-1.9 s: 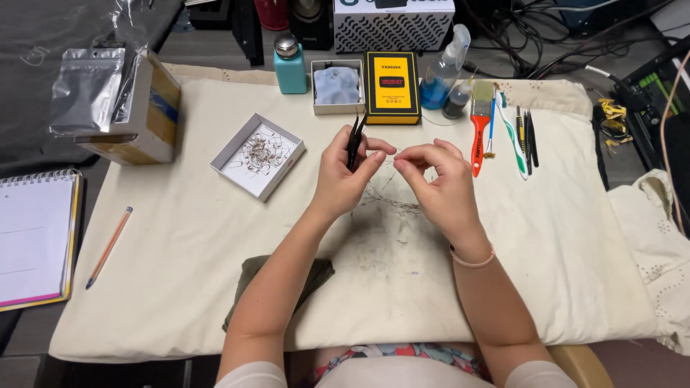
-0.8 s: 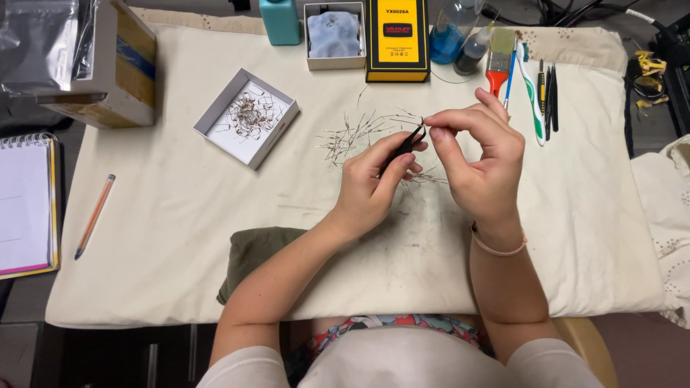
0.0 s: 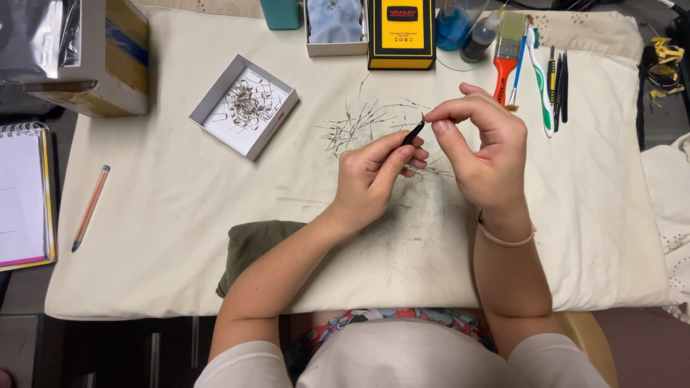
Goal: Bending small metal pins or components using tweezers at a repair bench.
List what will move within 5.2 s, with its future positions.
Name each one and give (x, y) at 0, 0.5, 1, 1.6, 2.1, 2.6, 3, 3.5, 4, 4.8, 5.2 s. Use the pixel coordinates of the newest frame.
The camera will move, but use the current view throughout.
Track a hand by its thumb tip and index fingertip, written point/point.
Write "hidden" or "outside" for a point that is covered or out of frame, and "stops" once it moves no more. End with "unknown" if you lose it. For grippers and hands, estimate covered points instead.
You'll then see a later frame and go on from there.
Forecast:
black curved-tip tweezers: (405, 143) (409, 144) (416, 154) (417, 158) (417, 158) (419, 158) (417, 158) (419, 160) (404, 142) (396, 203) (388, 207)
thin metal component pin: (425, 117) (429, 121) (438, 135) (434, 139) (422, 142) (431, 142) (428, 143) (434, 143) (417, 122) (432, 112) (402, 128)
left hand: (408, 146)/(419, 141) (410, 148)/(421, 144) (415, 159)/(425, 154) (413, 161)/(426, 157) (413, 160)/(426, 159) (415, 161)/(430, 162) (418, 164)/(431, 160) (419, 164)/(431, 155) (404, 148)/(414, 143) (404, 192)/(408, 170) (395, 137)/(400, 130)
right hand: (434, 118)/(428, 119) (440, 117)/(433, 120) (459, 122)/(418, 128) (458, 137)/(425, 144) (459, 136)/(424, 144) (435, 145)/(416, 142) (440, 147)/(423, 134) (438, 148)/(426, 117) (425, 138)/(423, 126) (440, 109)/(442, 114) (407, 131)/(409, 132)

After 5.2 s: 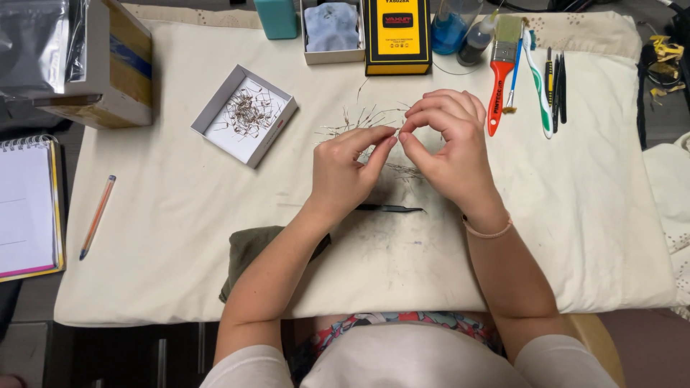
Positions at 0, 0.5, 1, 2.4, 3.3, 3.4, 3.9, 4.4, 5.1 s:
black curved-tip tweezers: (386, 208) (386, 208) (386, 208) (386, 208) (385, 182) (378, 159) (371, 118) (392, 144) (390, 146)
thin metal component pin: (398, 130) (390, 134) (384, 137) hidden hidden hidden hidden hidden hidden
thin metal component pin: hidden hidden hidden hidden hidden (405, 157) (397, 134) (421, 101) (402, 111)
left hand: (391, 139)/(396, 132) (385, 138)/(386, 137) (381, 137)/(382, 135) (299, 105)/(299, 94) (378, 192)/(373, 183) (375, 172)/(384, 137) (379, 131)/(379, 111) (406, 147)/(403, 129) (404, 145)/(402, 128)
right hand: (403, 133)/(404, 134) (392, 144)/(394, 147) (388, 150)/(390, 152) (404, 161)/(405, 148) (402, 171)/(407, 167) (404, 163)/(411, 161) (404, 139)/(400, 125) (438, 89)/(449, 84) (425, 103)/(434, 100)

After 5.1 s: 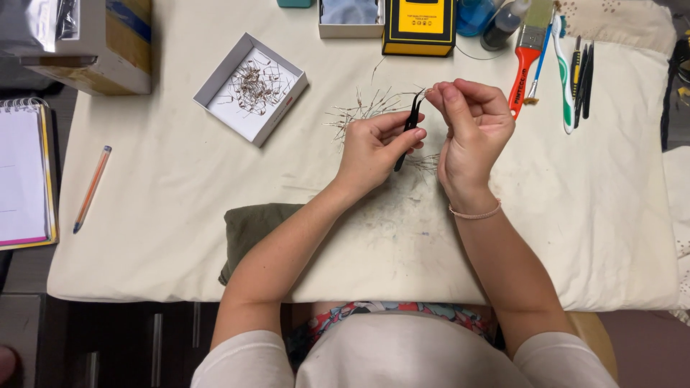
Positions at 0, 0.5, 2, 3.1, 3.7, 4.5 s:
black curved-tip tweezers: (409, 131) (408, 132) (419, 149) (426, 151) (423, 150) (319, 76)
thin metal component pin: (424, 94) (419, 94) (432, 123) (438, 132) (432, 130) (276, 36)
left hand: (422, 131)/(420, 113) (420, 130)/(422, 118) (430, 147)/(435, 142) (435, 157)/(439, 145) (431, 157)/(437, 147) (315, 62)/(319, 53)
right hand: (450, 87)/(459, 84) (440, 92)/(450, 90) (442, 127)/(421, 127) (445, 143)/(433, 128) (442, 141)/(430, 121) (403, 124)/(403, 101)

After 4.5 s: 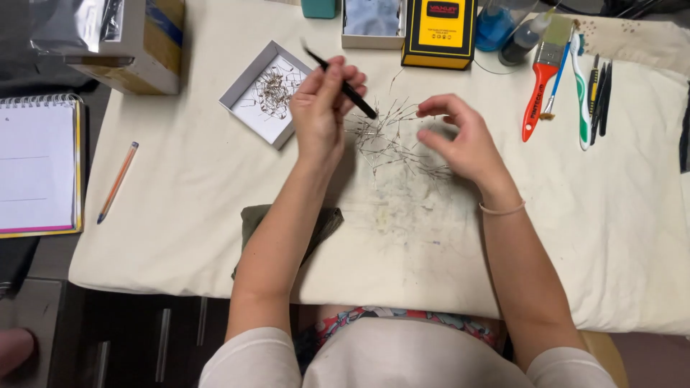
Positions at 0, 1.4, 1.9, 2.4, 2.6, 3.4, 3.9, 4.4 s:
black curved-tip tweezers: (342, 83) (425, 122) (431, 129) (429, 132) (434, 136) (443, 149) stops
thin metal component pin: hidden (463, 90) (451, 101) (445, 105) (450, 111) (460, 130) (452, 130) (454, 133)
left hand: (339, 70)/(343, 61) (422, 124)/(433, 130) (436, 134)/(441, 131) (431, 135)/(440, 132) (436, 141)/(445, 139) (445, 154)/(454, 159) (445, 153)/(453, 151) (445, 154)/(453, 158)
right hand: (420, 133)/(421, 110) (472, 105)/(469, 98) (464, 103)/(460, 102) (453, 110)/(450, 108) (472, 115)/(458, 94) (473, 136)/(446, 136) (460, 140)/(441, 134) (456, 145)/(442, 133)

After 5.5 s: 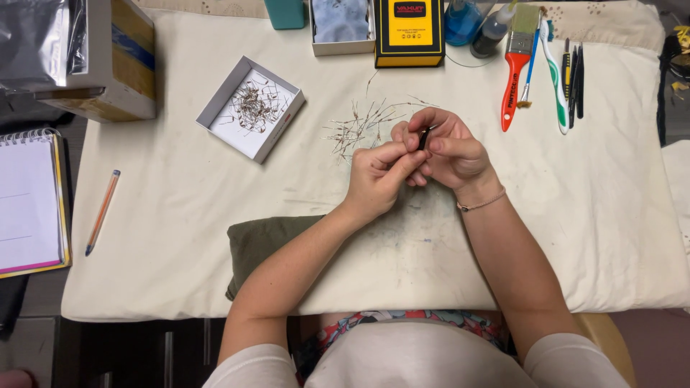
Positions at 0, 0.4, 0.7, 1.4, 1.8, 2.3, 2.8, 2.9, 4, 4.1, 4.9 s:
black curved-tip tweezers: (418, 149) (417, 147) (400, 141) (276, 97) (260, 95) (265, 95) (309, 87) (336, 96) (381, 125) (380, 124) (398, 133)
thin metal component pin: (426, 128) (426, 127) (412, 109) (248, 105) hidden hidden hidden hidden hidden hidden hidden
thin metal component pin: hidden hidden hidden hidden hidden (369, 157) (391, 141) (404, 132) (400, 125) (402, 117) (420, 95)
left hand: (422, 153)/(428, 159) (421, 152)/(428, 158) (407, 139)/(414, 140) (260, 92)/(277, 94) (239, 94)/(259, 94) (245, 88)/(266, 86) (293, 75)/(311, 68) (330, 83)/(342, 78) (391, 120)/(396, 120) (390, 118)/(396, 116) (408, 133)/(413, 123)
right hand: (432, 146)/(410, 124) (433, 144)/(409, 124) (458, 137)/(412, 100) (466, 122)/(426, 84) (382, 153)/(389, 120) (378, 160)/(378, 159) (394, 135)/(393, 131) (407, 124)/(408, 118) (406, 121)/(401, 121) (409, 117)/(405, 117) (434, 99)/(427, 97)

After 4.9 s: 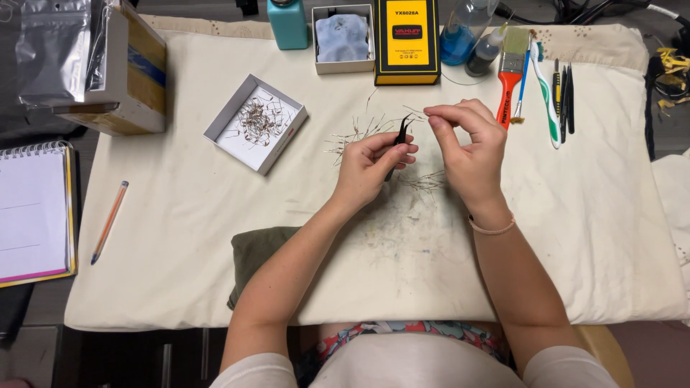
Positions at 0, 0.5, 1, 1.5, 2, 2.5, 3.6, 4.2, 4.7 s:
black curved-tip tweezers: (397, 147) (400, 153) (406, 164) (415, 170) (417, 173) (419, 168) (419, 167) (412, 160) (299, 118)
thin metal component pin: (417, 111) (412, 124) (419, 134) (429, 148) (430, 151) (421, 150) (427, 148) (419, 139) (265, 115)
left hand: (406, 147)/(411, 137) (407, 150)/(414, 146) (413, 158)/(421, 156) (423, 168)/(431, 168) (425, 171)/(433, 168) (424, 169)/(432, 170) (422, 170)/(430, 162) (417, 163)/(423, 156) (280, 110)/(294, 109)
right hand: (430, 115)/(424, 113) (416, 126)/(412, 124) (427, 134)/(416, 125) (436, 150)/(416, 142) (441, 157)/(409, 146) (443, 155)/(419, 158) (436, 151)/(417, 165) (446, 143)/(402, 141) (458, 124)/(414, 120)

